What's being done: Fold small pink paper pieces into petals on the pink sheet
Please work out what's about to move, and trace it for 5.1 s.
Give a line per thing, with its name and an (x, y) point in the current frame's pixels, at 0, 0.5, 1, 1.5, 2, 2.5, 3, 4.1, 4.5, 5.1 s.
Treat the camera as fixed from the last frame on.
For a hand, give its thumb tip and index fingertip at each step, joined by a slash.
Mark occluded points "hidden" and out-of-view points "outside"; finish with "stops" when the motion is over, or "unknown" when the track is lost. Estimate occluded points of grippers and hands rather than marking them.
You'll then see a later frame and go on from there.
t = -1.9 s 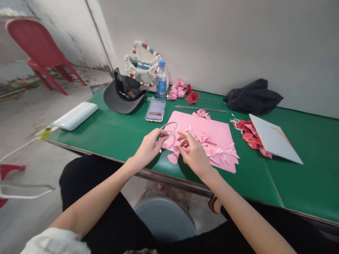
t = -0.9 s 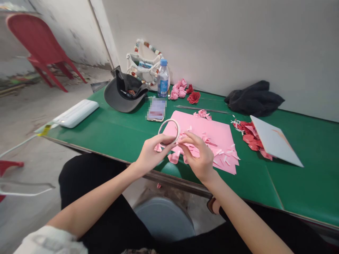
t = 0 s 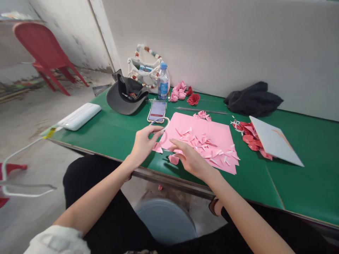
white tape roll: (159, 127) (162, 135) (161, 135) (161, 135) (161, 135) (162, 135) (163, 135) (171, 134) (170, 133) (168, 136)
pink paper petal: (158, 147) (174, 144) (175, 147) (175, 147) (176, 147) (176, 148) (177, 149) (172, 143) (163, 136) (195, 137)
left hand: (162, 131)/(164, 129) (174, 144)/(177, 142) (179, 148)/(179, 151) (178, 147)/(180, 148) (180, 148)/(182, 149) (179, 150)/(182, 149) (180, 148)/(181, 149) (178, 140)/(177, 140) (166, 131)/(164, 132) (202, 143)/(199, 141)
right hand: (179, 155)/(170, 141) (182, 147)/(181, 128) (181, 147)/(189, 123) (181, 146)/(184, 134) (181, 147)/(184, 137) (181, 147)/(184, 137) (180, 147)/(183, 139) (184, 150)/(178, 141) (165, 150)/(163, 147) (199, 140)/(193, 136)

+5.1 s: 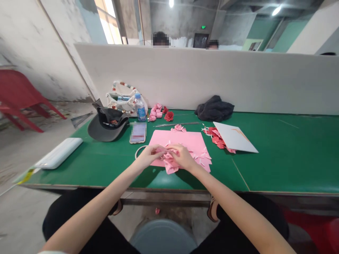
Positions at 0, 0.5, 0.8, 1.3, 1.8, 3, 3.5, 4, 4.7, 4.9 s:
pink paper petal: (166, 150) (169, 150) (165, 150) (164, 151) (165, 151) (139, 147) stops
pink paper petal: hidden hidden hidden hidden hidden (167, 150) (167, 151) (166, 152) (170, 154) (193, 144)
right hand: (169, 151)/(165, 150) (175, 152)/(172, 152) (169, 151)/(168, 154) (168, 153)/(168, 155) (168, 153)/(168, 157) (172, 151)/(172, 148) (170, 153)/(170, 152) (169, 155)/(170, 155) (171, 157)/(172, 158) (190, 144)/(190, 145)

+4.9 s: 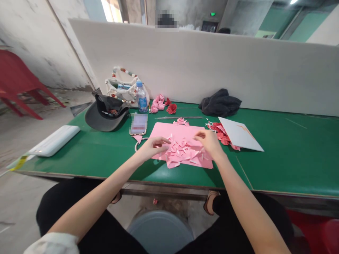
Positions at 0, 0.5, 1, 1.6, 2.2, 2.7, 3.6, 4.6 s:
pink paper petal: (197, 138) (218, 131) hidden hidden hidden hidden hidden hidden
left hand: (170, 149)/(171, 145) (171, 150)/(172, 147) (173, 147)/(172, 145) (175, 149)/(173, 150) stops
right hand: (194, 138)/(194, 139) (217, 131)/(215, 131) (178, 148)/(178, 145) (176, 148)/(174, 150) stops

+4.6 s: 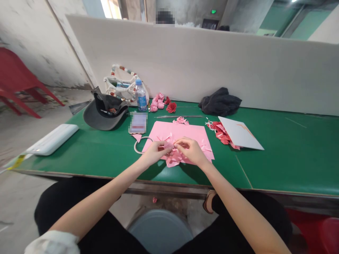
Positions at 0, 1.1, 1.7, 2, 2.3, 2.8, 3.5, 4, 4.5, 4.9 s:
pink paper petal: (171, 145) (170, 145) (171, 146) (171, 146) (171, 146) (171, 146) (171, 144) (173, 144) (220, 127) (219, 127)
right hand: (176, 146)/(174, 148) (175, 146)/(173, 149) (174, 148)/(172, 150) (175, 147)/(172, 151) (175, 148)/(172, 151) (179, 145)/(177, 147) (179, 141)/(178, 143) (177, 144)/(176, 146) (218, 133)/(216, 134) (218, 133)/(215, 134)

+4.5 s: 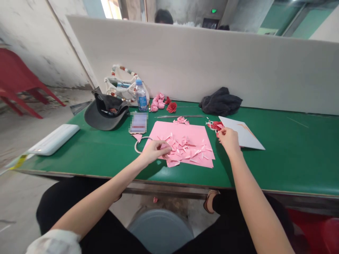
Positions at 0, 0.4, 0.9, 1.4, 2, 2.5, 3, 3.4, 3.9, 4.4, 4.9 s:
pink paper petal: (138, 137) (138, 137) (139, 137) (135, 128) (162, 142) (162, 142) (162, 142) (163, 142) (165, 145) (176, 148) (176, 149)
left hand: (174, 150)/(171, 151) (170, 151)/(170, 151) (137, 140)/(147, 137) (143, 131)/(144, 131) (167, 147)/(166, 146) (166, 146)/(165, 146) (166, 146)/(165, 145) (166, 147)/(166, 146) (170, 148)/(169, 148) (178, 152)/(178, 151) (177, 152)/(178, 154)
right hand: (219, 132)/(217, 134) (219, 133)/(216, 134) (213, 132)/(212, 133) (211, 132)/(209, 132) (207, 137)/(206, 135) (205, 138)/(204, 139) (204, 142)/(204, 139) (216, 133)/(216, 133) (208, 130)/(204, 127) (180, 148)/(178, 149) (178, 149)/(175, 151)

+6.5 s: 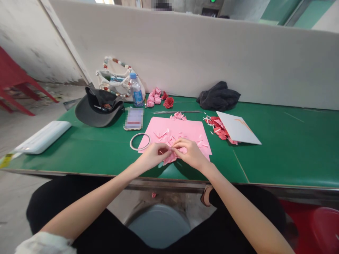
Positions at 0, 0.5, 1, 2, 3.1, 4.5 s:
left hand: (174, 152)/(173, 156) (173, 152)/(173, 156) (173, 152)/(172, 156) (171, 148)/(170, 149) (171, 147)/(170, 146) (173, 147)/(173, 147)
right hand: (174, 149)/(171, 153) (175, 150)/(172, 153) (178, 144)/(177, 146) (174, 152)/(167, 147) unknown

